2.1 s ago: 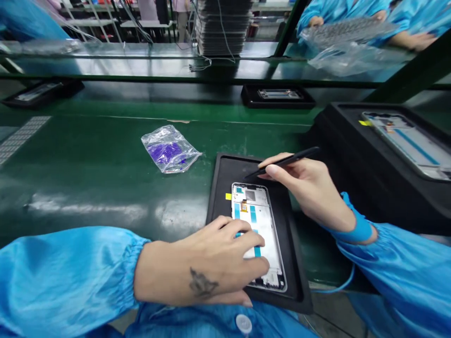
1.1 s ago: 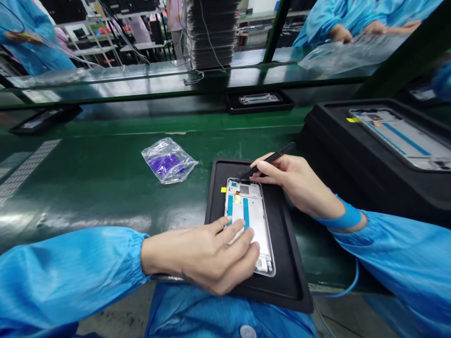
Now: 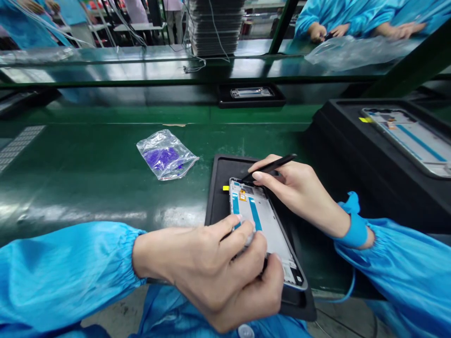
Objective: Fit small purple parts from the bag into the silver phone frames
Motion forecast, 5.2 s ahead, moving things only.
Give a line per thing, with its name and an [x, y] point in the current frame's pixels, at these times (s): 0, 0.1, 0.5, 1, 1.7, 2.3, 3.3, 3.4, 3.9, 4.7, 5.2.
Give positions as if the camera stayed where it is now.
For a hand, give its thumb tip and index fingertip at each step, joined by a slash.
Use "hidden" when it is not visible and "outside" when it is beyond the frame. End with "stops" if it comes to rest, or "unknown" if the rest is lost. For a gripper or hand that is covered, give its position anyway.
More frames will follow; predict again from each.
black tweezers: [268, 168] [266, 170] [270, 168] [269, 167] [268, 166] [277, 163] [315, 149] [331, 147] [308, 155] [305, 159] [399, 153]
black tray: [256, 235] [256, 235] [256, 235] [256, 235] [256, 235] [256, 235] [238, 192] [217, 150] [146, 88] [78, 101] [78, 101]
silver phone frame: [261, 232] [261, 232] [260, 231] [260, 231] [257, 226] [245, 228] [238, 188] [221, 146] [142, 79] [73, 101] [73, 101]
black tray: [251, 95] [251, 95] [251, 95] [251, 95] [251, 95] [251, 95] [251, 95] [251, 95] [251, 95] [228, 86] [242, 214]
silver phone frame: [251, 93] [251, 93] [251, 93] [251, 93] [251, 93] [251, 93] [251, 93] [251, 93] [251, 93] [229, 75] [232, 181]
left hand: [260, 288]/[272, 261] [259, 287]/[271, 261] [258, 286]/[271, 258] [258, 286]/[270, 259] [259, 264]/[263, 246] [245, 286]/[258, 263] [200, 172]/[195, 163] [181, 142]/[181, 135] [136, 81]/[132, 82] [202, 106]/[204, 105] [267, 281]/[264, 274]
right hand: [252, 172]/[250, 180] [252, 174]/[247, 177] [255, 172]/[252, 174] [254, 170]/[250, 171] [254, 169]/[250, 170] [263, 163]/[257, 164] [292, 147]/[284, 142] [304, 144]/[296, 139] [289, 155]/[281, 153] [287, 155]/[280, 153] [340, 146]/[330, 135]

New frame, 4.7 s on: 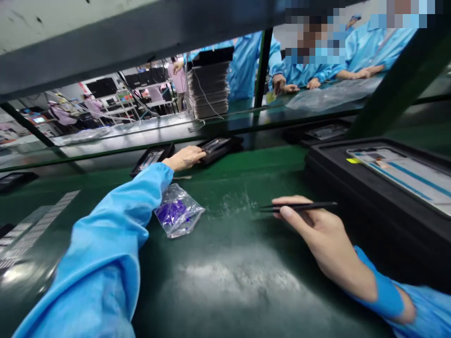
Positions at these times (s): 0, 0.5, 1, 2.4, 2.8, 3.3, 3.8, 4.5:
black tweezers: [298, 207] [352, 216] [204, 198] [189, 212] [189, 211] [214, 194] [264, 201] [282, 216]
black tray: [217, 148] [250, 279] [265, 310] stops
silver phone frame: [215, 145] [232, 236] [240, 294] [251, 289] stops
left hand: [201, 160]/[203, 158] outside [256, 328]/[238, 312] [170, 234]/[179, 233] [170, 234]/[180, 232] [170, 234]/[181, 233] [223, 289]/[226, 289] [238, 217]/[230, 219]
right hand: [280, 204]/[274, 201] [306, 209]/[296, 197] [193, 203]/[193, 205] [180, 220]/[180, 220] [178, 219]/[182, 219] [204, 192]/[207, 198] [250, 199]/[250, 204] [264, 216]/[259, 210]

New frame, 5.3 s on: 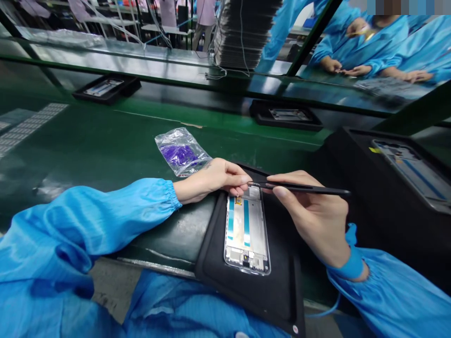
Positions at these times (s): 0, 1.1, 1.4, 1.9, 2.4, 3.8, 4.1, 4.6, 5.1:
black tweezers: [299, 188] [290, 175] [287, 175] [307, 167] [277, 166] [271, 178] [270, 175] [272, 173] [275, 174]
silver phone frame: [246, 228] [246, 228] [246, 228] [248, 227] [254, 226] [261, 230] stops
left hand: [259, 180]/[250, 185] [262, 185]/[248, 191] [260, 186]/[247, 192] [253, 246]/[245, 229] [244, 262]/[257, 245] [250, 280]/[264, 259] [248, 279]/[263, 258] [248, 274]/[265, 257] [248, 273]/[263, 257]
right hand: [274, 183]/[267, 180] [273, 172]/[267, 173] [272, 171]/[266, 174] [288, 163]/[282, 165] [266, 163]/[259, 169] [258, 180]/[252, 179] [258, 177]/[254, 176] stops

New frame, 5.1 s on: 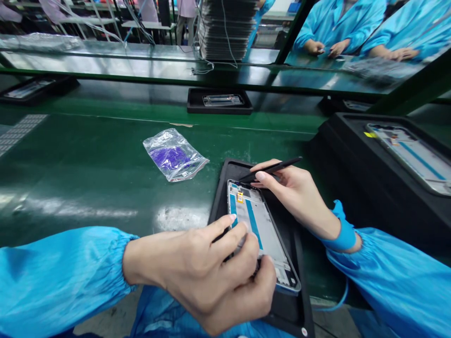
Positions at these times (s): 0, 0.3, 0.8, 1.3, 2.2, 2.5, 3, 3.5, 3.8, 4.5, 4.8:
black tweezers: [270, 170] [268, 170] [268, 173] [284, 168] [433, 185] outside [430, 198] [412, 190] [418, 183] [305, 158] [235, 145]
black tray: [258, 242] [258, 242] [258, 242] [258, 242] [285, 153] [301, 99] [218, 95] stops
silver phone frame: [259, 234] [259, 234] [259, 235] [248, 231] [294, 144] [305, 90] [213, 93] stops
black tray: [219, 101] [219, 101] [219, 101] [219, 101] [219, 101] [219, 101] [195, 90] [190, 91] [202, 94] [268, 246] [266, 239]
silver phone frame: [222, 100] [222, 100] [222, 100] [222, 100] [222, 100] [222, 100] [197, 89] [195, 86] [206, 86] [265, 211] [267, 210]
left hand: [250, 281]/[265, 261] [249, 279]/[265, 260] [248, 279]/[258, 255] [235, 276]/[247, 256] [248, 178]/[246, 177] [263, 129]/[267, 124] [181, 86]/[175, 80] [165, 82]/[164, 86] [169, 102]/[166, 100] [227, 267]/[249, 255] [188, 159]/[195, 161]
right hand: [255, 172]/[251, 172] [254, 173]/[250, 173] [254, 175]/[250, 175] [269, 168]/[264, 168] [388, 173]/[377, 165] [399, 193]/[377, 188] unknown

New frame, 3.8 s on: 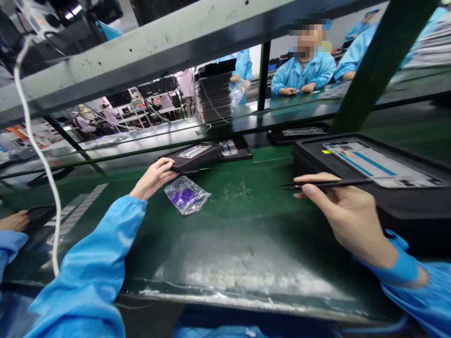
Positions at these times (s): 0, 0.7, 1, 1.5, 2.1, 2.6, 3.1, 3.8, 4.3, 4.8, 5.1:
black tweezers: [328, 184] [266, 181] [217, 181] [237, 185] [254, 185] [262, 190] [257, 189] [255, 190] [252, 187] [254, 188] [255, 191]
black tray: [193, 156] [254, 249] [259, 253] stops
silver phone frame: [195, 151] [250, 226] [260, 229] stops
left hand: [176, 163]/[174, 162] [216, 263]/[235, 257] [193, 197]/[199, 198] [200, 196]/[200, 197] [206, 199]/[205, 203] [237, 194]/[231, 205] [235, 193]/[233, 202] [233, 196]/[234, 199] [234, 198]/[236, 201] stops
right hand: [299, 182]/[296, 181] [251, 179]/[252, 181] [206, 184]/[209, 186] [225, 187]/[226, 189] [242, 189]/[242, 189] [247, 192]/[244, 192] [243, 190]/[243, 193] [243, 192]/[241, 193] [243, 185]/[242, 192] [241, 190]/[241, 192] [240, 195]/[239, 196]

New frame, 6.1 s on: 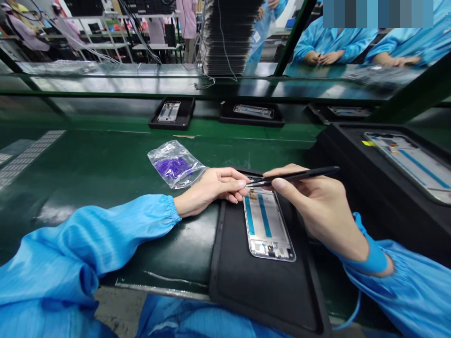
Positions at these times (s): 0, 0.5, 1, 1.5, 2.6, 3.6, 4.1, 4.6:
black tweezers: [292, 177] [286, 177] [288, 177] [298, 173] [272, 173] [274, 178] stops
silver phone frame: [267, 220] [267, 220] [267, 220] [267, 220] [261, 235] stops
left hand: [252, 182]/[248, 182] [252, 189]/[249, 188] [254, 184]/[245, 194] [253, 178]/[249, 191] [246, 277]/[254, 256] [250, 284]/[260, 263] [248, 286]/[260, 262] [249, 277]/[259, 257]
right hand: [269, 178]/[265, 178] [265, 180]/[260, 183] [270, 176]/[263, 178] [278, 172]/[272, 173] [259, 174]/[256, 177] [259, 182]/[253, 182] [257, 182]/[251, 180] [258, 177]/[255, 180]

